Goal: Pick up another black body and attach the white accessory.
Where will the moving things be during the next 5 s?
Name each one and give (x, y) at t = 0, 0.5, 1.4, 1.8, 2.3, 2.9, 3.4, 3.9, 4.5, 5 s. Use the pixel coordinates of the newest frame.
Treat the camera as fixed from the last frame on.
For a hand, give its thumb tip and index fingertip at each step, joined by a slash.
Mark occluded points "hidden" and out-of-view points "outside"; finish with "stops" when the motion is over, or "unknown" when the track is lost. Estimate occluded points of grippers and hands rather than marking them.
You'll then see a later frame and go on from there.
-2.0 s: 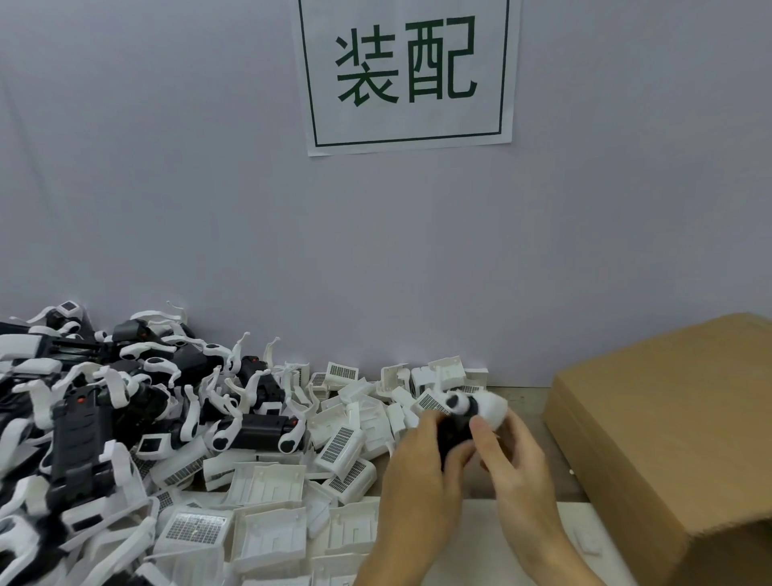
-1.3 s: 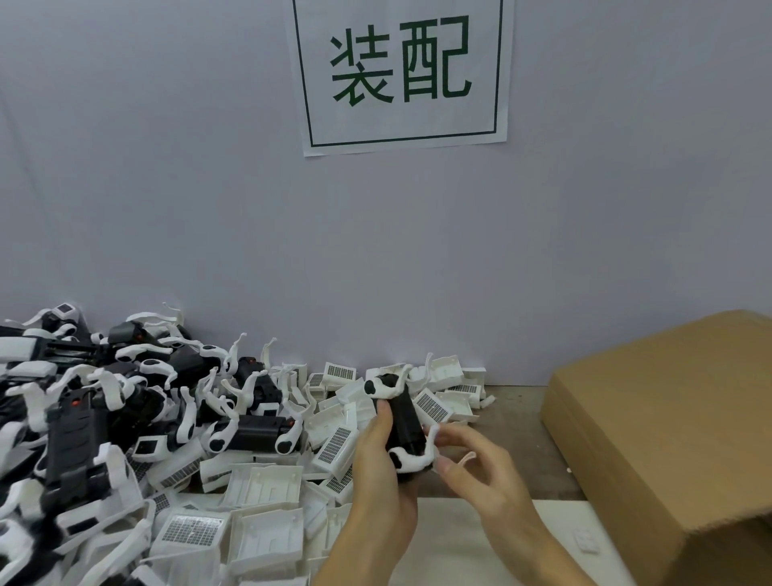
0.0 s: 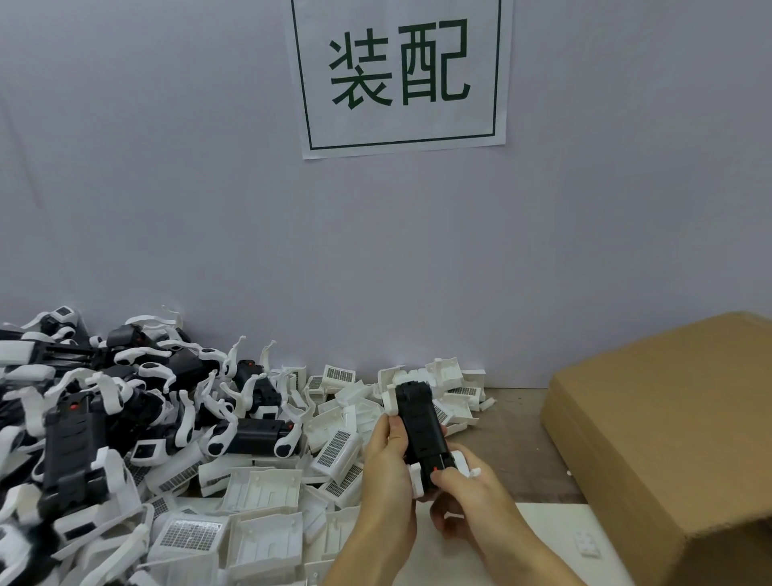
black robot dog body with white legs: (423, 433) (422, 434) (401, 429) (389, 436) (396, 434) (395, 436) (419, 435) (436, 433) stops
white vented cover: (429, 411) (429, 411) (429, 411) (429, 411) (422, 404) (480, 418) (459, 430) (473, 420) (452, 441) (440, 437)
left hand: (399, 417)/(425, 417) (400, 421)/(423, 415) (396, 413)/(403, 407) (398, 412)/(405, 416) (409, 416)/(405, 411) (416, 421)/(403, 417) (415, 432)/(423, 422) (431, 423)/(437, 404) (456, 431)/(445, 416) (445, 426)/(438, 412)
right hand: (431, 480)/(410, 463) (430, 482)/(411, 463) (456, 473)/(431, 441) (454, 406)/(449, 392) (417, 417)/(425, 403) (464, 438)/(487, 412) (447, 445)/(457, 412) (458, 430)/(468, 410) (434, 454)/(457, 439) (452, 433)/(434, 430)

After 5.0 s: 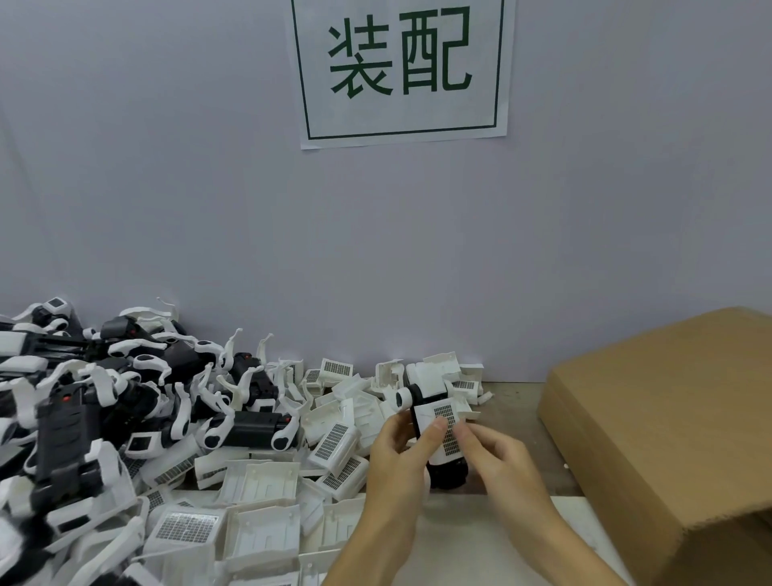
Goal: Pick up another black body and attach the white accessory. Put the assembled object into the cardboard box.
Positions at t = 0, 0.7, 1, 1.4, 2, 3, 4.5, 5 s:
black robot dog body with white legs: (438, 430) (452, 447) (451, 448) (454, 448) (450, 432) (474, 419) hidden hidden
white vented cover: (440, 430) (453, 447) (453, 449) (453, 450) (449, 432) (483, 410) hidden hidden
black robot dog body with white legs: (251, 429) (251, 429) (251, 429) (251, 429) (251, 429) (251, 429) hidden (455, 419)
left hand: (443, 420)/(437, 406) (440, 415)/(462, 416) (441, 418)/(463, 422) (439, 419)/(461, 433) (440, 423)/(454, 435) (416, 421)/(438, 425) unknown
right hand: (451, 427)/(432, 423) (453, 423)/(434, 429) (463, 416)/(434, 426) (457, 415)/(440, 437) (452, 425)/(440, 423) (468, 430)/(471, 440) unknown

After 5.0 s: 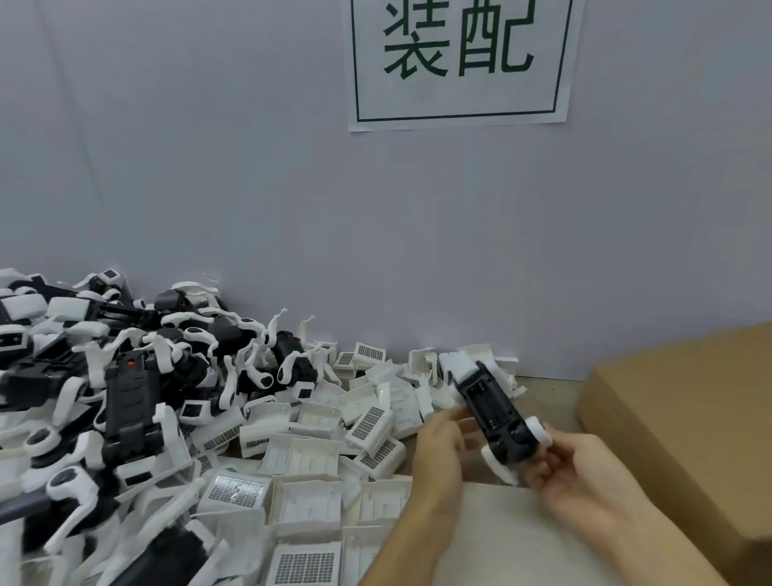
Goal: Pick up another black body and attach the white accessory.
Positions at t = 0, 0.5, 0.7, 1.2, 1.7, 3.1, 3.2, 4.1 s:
black robot dog body with white legs: (493, 411) (462, 411) (456, 410) (478, 409) (511, 430) (445, 413) (454, 416) (455, 417)
left hand: (460, 438)/(486, 416) (445, 405)/(465, 399) (446, 398)/(458, 395) (479, 409)/(476, 389) (493, 453)/(515, 425) (424, 401)/(469, 403) (436, 400)/(481, 408) (451, 404)/(463, 399)
right hand: (529, 426)/(522, 427) (514, 422)/(501, 409) (446, 456)/(468, 412) (462, 451)/(462, 423) (488, 418)/(506, 398) (458, 428)/(446, 431) (457, 434)/(445, 429) (460, 448)/(446, 419)

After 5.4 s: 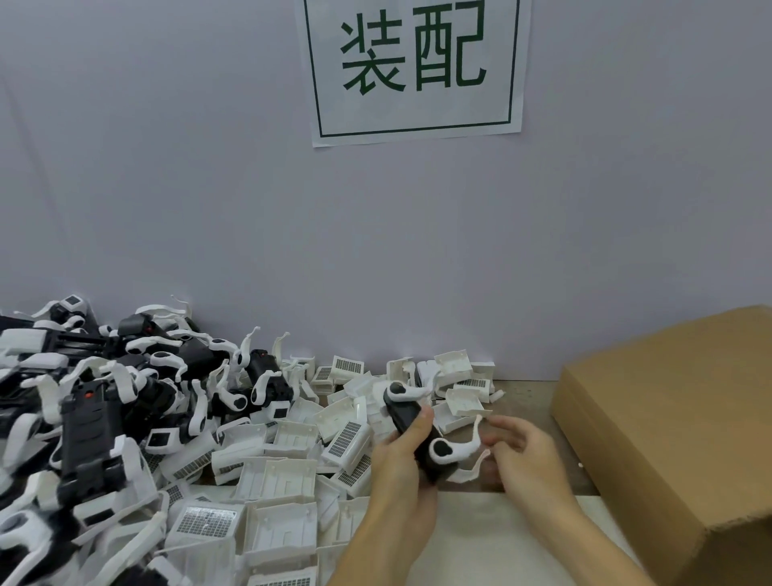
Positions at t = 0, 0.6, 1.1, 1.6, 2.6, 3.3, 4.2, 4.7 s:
black robot dog body with white legs: (420, 433) (427, 441) (427, 424) (459, 440) (454, 431) (485, 412) (473, 426) (459, 434)
white vented cover: (464, 402) (468, 404) (504, 412) (477, 405) (454, 433) (487, 399) (477, 414) (457, 433)
left hand: (438, 409)/(445, 410) (453, 414)/(448, 422) (442, 413)/(436, 414) (446, 409)/(465, 394) (445, 410)/(463, 411) (418, 409)/(439, 419) (403, 395)/(426, 393) (413, 400)/(427, 416)
right hand: (501, 449)/(484, 423) (480, 411)/(483, 415) (505, 411)/(513, 390) (451, 405)/(474, 384) (457, 406)/(436, 429) (488, 400)/(478, 413) (489, 438)/(473, 422) (485, 476)/(458, 408)

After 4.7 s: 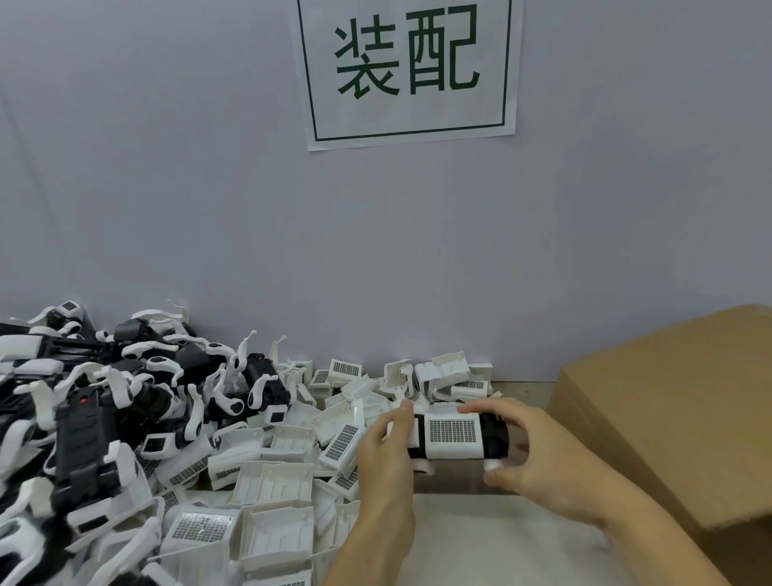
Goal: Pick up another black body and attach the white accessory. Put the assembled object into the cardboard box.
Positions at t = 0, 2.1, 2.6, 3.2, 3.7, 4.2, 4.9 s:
black robot dog body with white legs: (265, 379) (265, 379) (338, 387) (441, 397) (470, 442) (490, 395) (424, 425)

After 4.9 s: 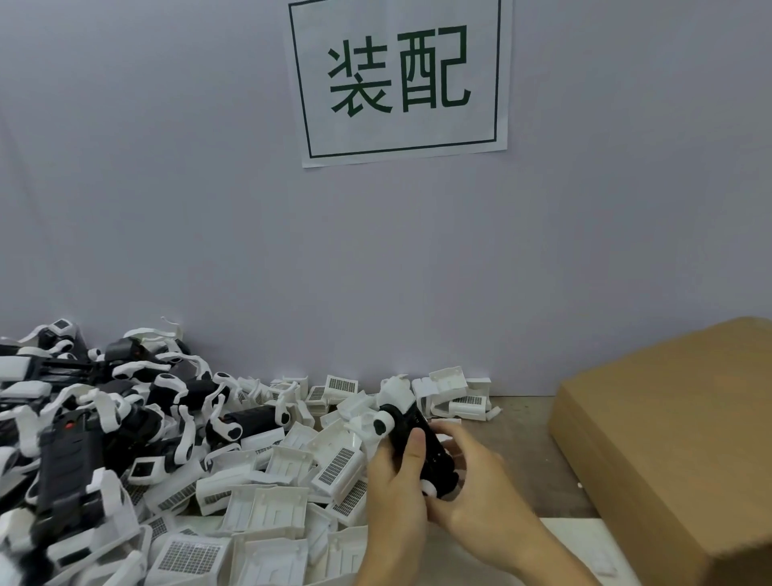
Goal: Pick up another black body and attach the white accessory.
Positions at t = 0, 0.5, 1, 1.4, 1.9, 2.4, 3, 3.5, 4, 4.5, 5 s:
black robot dog body with white legs: (420, 445) (460, 449) (438, 432) (386, 449) (406, 440) (398, 452) (405, 453) (402, 453) (411, 456) (404, 449) (445, 436)
left hand: (414, 429)/(423, 422) (455, 477)/(478, 438) (433, 432)/(439, 419) (399, 414)/(419, 422) (398, 427)/(412, 418) (378, 427)/(427, 444) (396, 424)/(403, 416) (390, 427)/(402, 426) (401, 436)/(406, 427) (395, 430)/(419, 436) (428, 427)/(440, 437)
right hand: (410, 496)/(414, 431) (433, 442)/(451, 411) (472, 413)/(455, 394) (464, 429)/(439, 434) (427, 444)/(409, 469) (418, 475)/(402, 455) (422, 469)/(404, 457) (421, 476)/(401, 457) (432, 460)/(424, 446) (409, 452)/(399, 454) (453, 432)/(432, 441)

